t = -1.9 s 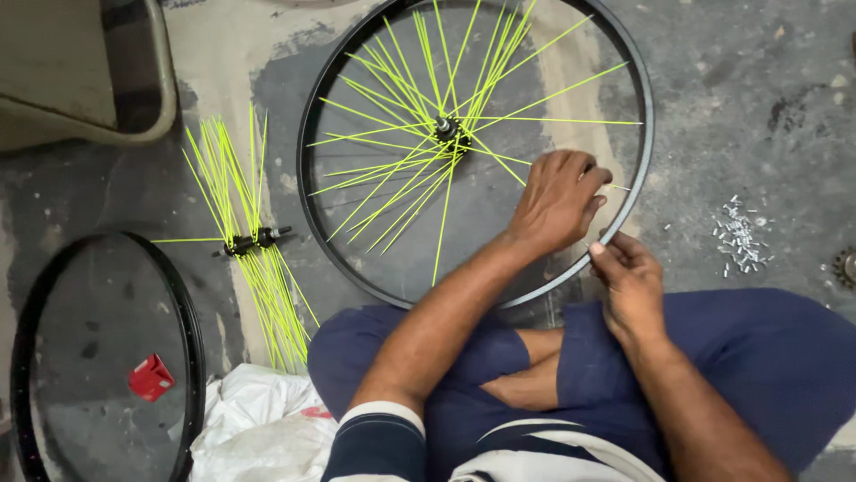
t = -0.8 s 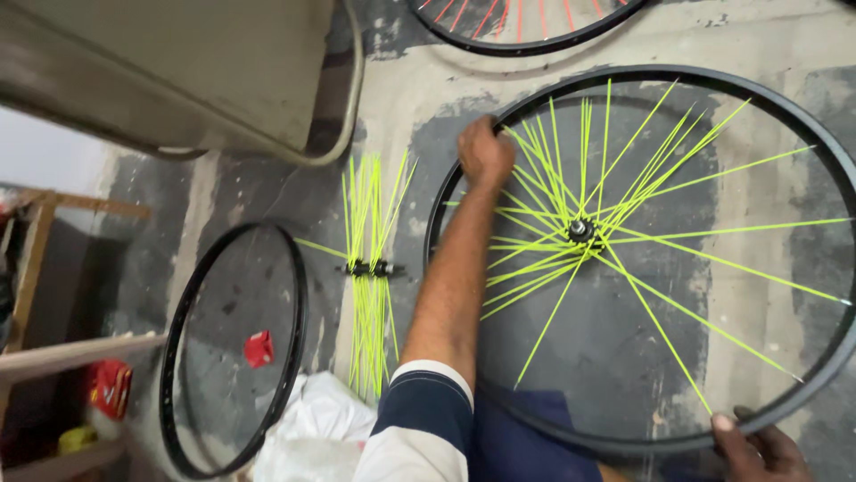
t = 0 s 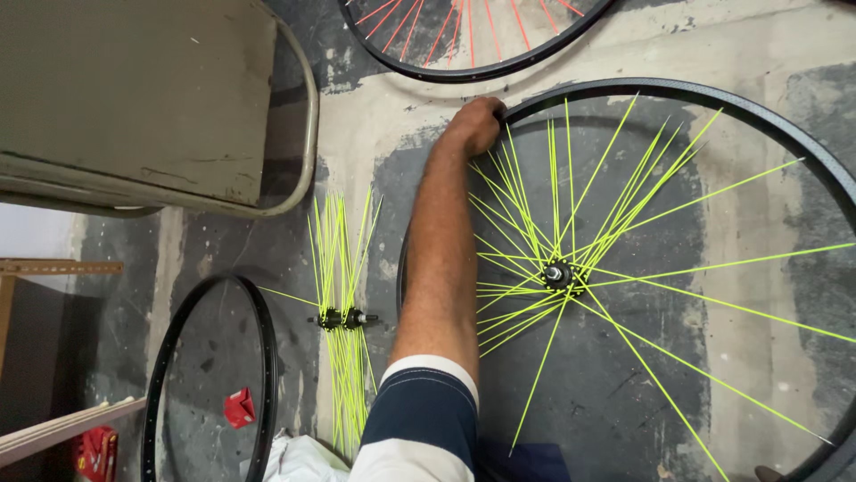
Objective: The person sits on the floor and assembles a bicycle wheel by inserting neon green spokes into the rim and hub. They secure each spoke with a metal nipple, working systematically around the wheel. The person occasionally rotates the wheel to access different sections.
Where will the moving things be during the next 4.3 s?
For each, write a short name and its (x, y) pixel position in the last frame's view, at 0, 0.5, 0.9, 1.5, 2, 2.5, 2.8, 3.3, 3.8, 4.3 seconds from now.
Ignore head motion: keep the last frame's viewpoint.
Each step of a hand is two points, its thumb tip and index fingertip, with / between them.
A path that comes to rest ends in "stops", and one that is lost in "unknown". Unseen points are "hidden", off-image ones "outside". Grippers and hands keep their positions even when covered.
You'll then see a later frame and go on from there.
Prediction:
black bicycle wheel with neon green spokes: (626, 288) (626, 285) (627, 291) (624, 259) (656, 306) (661, 332) (651, 330) (643, 330) (631, 313) (623, 289)
left hand: (491, 121)/(503, 113) (504, 98)/(497, 107) (505, 104)/(502, 110) (582, 145)/(583, 129) (779, 469)/(800, 452) (772, 458)/(794, 431) (774, 458)/(790, 434) (840, 449)/outside outside/(838, 387) (681, 402)/(679, 371)

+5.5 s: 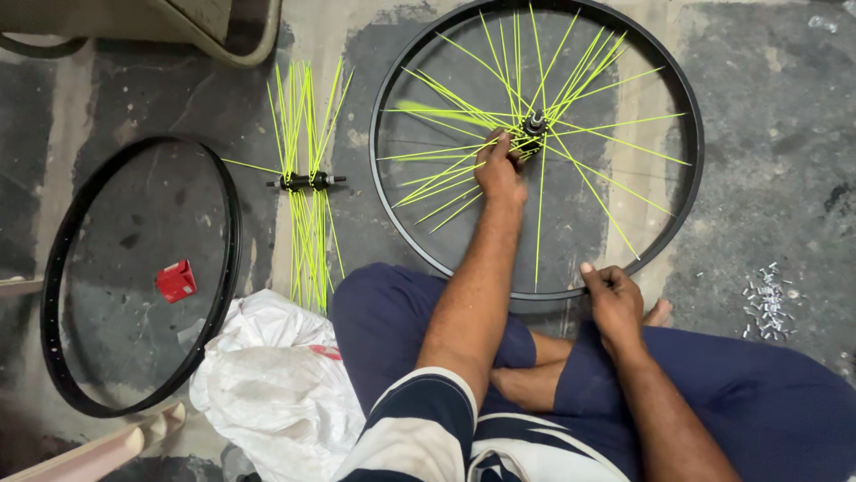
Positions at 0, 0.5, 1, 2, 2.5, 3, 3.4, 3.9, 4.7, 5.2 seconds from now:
black bicycle wheel with neon green spokes: (536, 145) (546, 146) (555, 153) (558, 142) (544, 158) (546, 166) (549, 162) (550, 161) (545, 157) (546, 151)
left hand: (505, 135)/(502, 129) (496, 141)/(488, 136) (526, 222)/(528, 220) (592, 272)/(585, 272) (631, 260)/(619, 255) (643, 258)/(628, 257) (643, 258)/(628, 256) (643, 258)/(629, 255) (648, 262)/(654, 246) (637, 263)/(648, 247)
right hand: (586, 267)/(590, 286) (591, 271)/(595, 286) (590, 281)/(604, 286) (630, 296)/(635, 282) (669, 282)/(668, 281) (668, 278)/(672, 283) (659, 286)/(662, 280) (654, 286)/(657, 281) (653, 285)/(661, 281) (633, 284)/(648, 277)

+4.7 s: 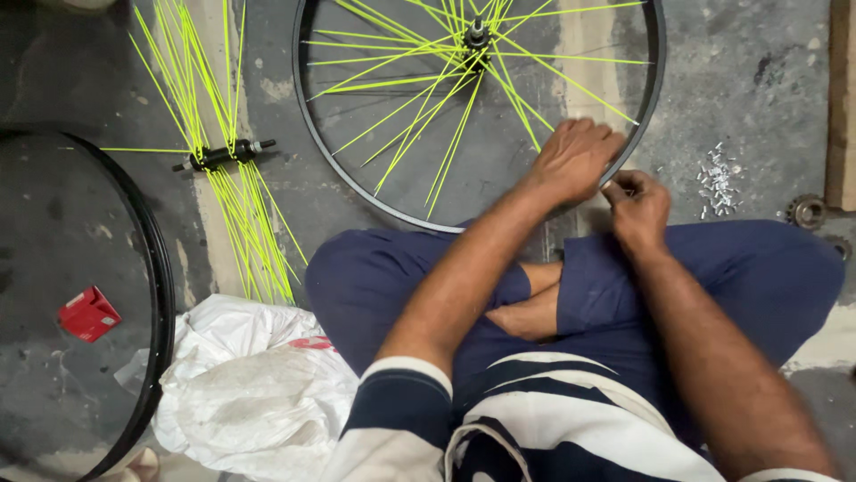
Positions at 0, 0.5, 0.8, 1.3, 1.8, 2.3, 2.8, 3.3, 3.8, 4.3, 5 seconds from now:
left hand: (608, 165)/(613, 146) (590, 166)/(597, 147) (592, 171)/(594, 152) (584, 177)/(590, 156) (585, 165)/(590, 151) (585, 163)/(593, 149) (588, 164)/(596, 150) (593, 165)/(598, 152) (569, 159)/(562, 164) (558, 176)/(550, 169) (575, 166)/(564, 159)
right hand: (607, 186)/(613, 180) (590, 190)/(602, 179) (590, 189)/(599, 181) (592, 189)/(597, 181) (586, 188)/(596, 180) (592, 196)/(590, 186) (595, 193)/(592, 182) (604, 184)/(601, 176) (595, 180)/(595, 178) (591, 191)/(589, 187) (581, 194)/(584, 186)

